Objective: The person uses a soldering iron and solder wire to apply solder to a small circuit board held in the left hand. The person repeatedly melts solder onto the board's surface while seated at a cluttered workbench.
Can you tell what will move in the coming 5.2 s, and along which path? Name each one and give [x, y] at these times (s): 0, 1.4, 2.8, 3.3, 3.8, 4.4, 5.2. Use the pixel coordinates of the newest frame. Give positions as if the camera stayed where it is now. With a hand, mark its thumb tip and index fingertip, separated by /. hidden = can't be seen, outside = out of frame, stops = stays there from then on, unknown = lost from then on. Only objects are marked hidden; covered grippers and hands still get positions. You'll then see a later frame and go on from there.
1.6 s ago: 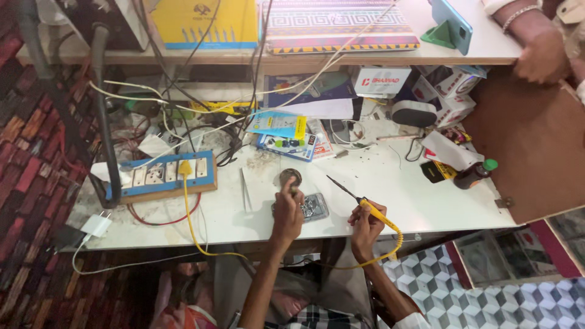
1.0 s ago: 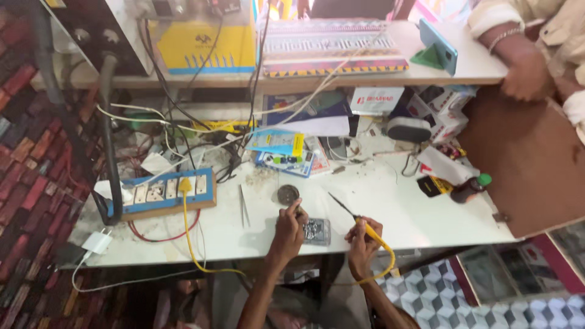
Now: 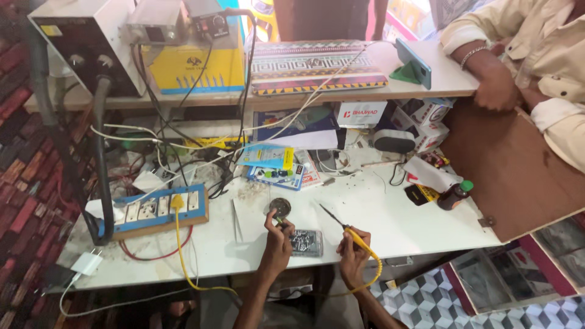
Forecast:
right hand: [347, 232]/[350, 230] [355, 228]/[356, 226] [352, 235]/[360, 234] [342, 239]/[349, 234] [346, 231]/[354, 229] [345, 233]/[352, 231] [357, 224]/[355, 223]

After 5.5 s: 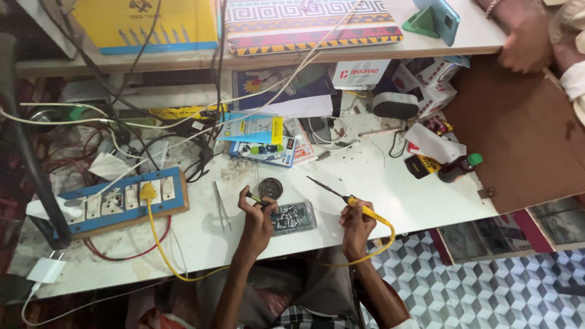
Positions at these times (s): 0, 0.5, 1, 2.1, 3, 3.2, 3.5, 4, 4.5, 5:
yellow soldering iron: [354, 202] [352, 196] [354, 200] [355, 207] [359, 206] [357, 207] [356, 206] [353, 214] [350, 208] [345, 206]
right hand: [361, 201]/[353, 201] [355, 200]/[351, 197] [353, 200]/[352, 194] [356, 203]/[354, 205] [363, 201]/[359, 207] [364, 201]/[360, 207] [361, 200]/[357, 206] [363, 204]/[358, 214] [357, 198]/[355, 209] [352, 195]/[351, 206]

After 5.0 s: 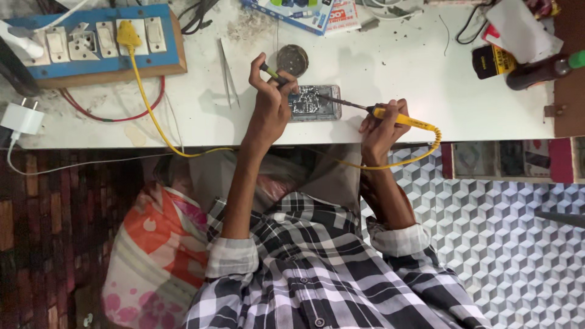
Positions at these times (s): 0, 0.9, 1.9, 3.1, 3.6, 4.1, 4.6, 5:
yellow soldering iron: [380, 112] [379, 128] [373, 117] [355, 120] [345, 119] [365, 113] [376, 119] [365, 117]
small green and black screwdriver: [275, 75] [269, 95] [272, 84] hidden hidden [260, 96] [260, 98] [250, 101]
phone circuit board in gray frame: [312, 102] [312, 102] [312, 102] [302, 107] [297, 110] stops
left hand: [287, 87]/[267, 58] [282, 100]/[262, 72] [286, 94]/[267, 69] [274, 111]/[283, 108] [270, 117]/[277, 108] [270, 110]/[258, 92] [271, 107]/[259, 90] [270, 90]/[257, 73]
right hand: [396, 101]/[388, 114] [392, 118]/[384, 125] [365, 120]/[373, 115] [349, 117]/[354, 118] [342, 124]/[347, 120] [361, 119]/[365, 113] [375, 120]/[376, 116] [364, 117]/[363, 114]

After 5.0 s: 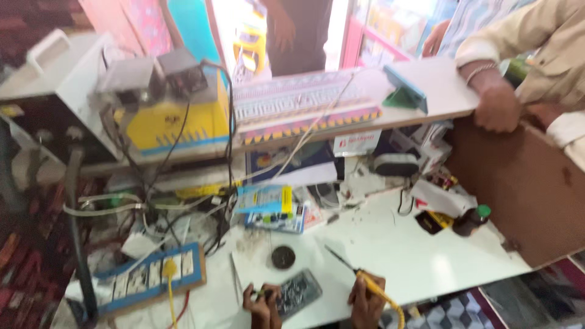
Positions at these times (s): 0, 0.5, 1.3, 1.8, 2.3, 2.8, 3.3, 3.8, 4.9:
small green and black screwdriver: [259, 293] [265, 285] [272, 281] [275, 278] [279, 273] [270, 280] [284, 289] [268, 274] [272, 274]
left hand: [274, 279]/[259, 270] [278, 285]/[262, 273] [280, 289]/[266, 272] [282, 283]/[268, 265] [293, 276]/[275, 262] [276, 287]/[261, 269] [285, 305]/[279, 278] [275, 285]/[279, 293] [278, 275]/[272, 259]
right hand: [362, 277]/[362, 274] [367, 275]/[369, 272] [366, 265]/[359, 265] [367, 264]/[366, 276] [372, 267]/[369, 279] [372, 271]/[369, 283] stops

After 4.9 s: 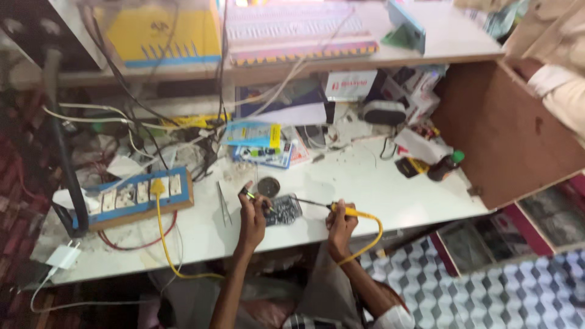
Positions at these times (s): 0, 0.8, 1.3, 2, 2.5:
yellow soldering iron: [337, 208] [338, 206] [339, 210] [335, 197] [358, 197]
small green and black screwdriver: [252, 196] [246, 198] [241, 199] [234, 187] [301, 181]
phone circuit board in gray frame: [279, 210] [277, 203] [271, 199] [271, 199] hidden
left hand: [258, 197]/[253, 184] [256, 201]/[242, 185] [248, 199]/[238, 186] [242, 188]/[237, 175] [309, 185]/[281, 159]
right hand: [342, 201]/[336, 210] [343, 199]/[337, 208] [346, 203]/[340, 211] [341, 190]/[337, 197] [358, 191]/[353, 200]

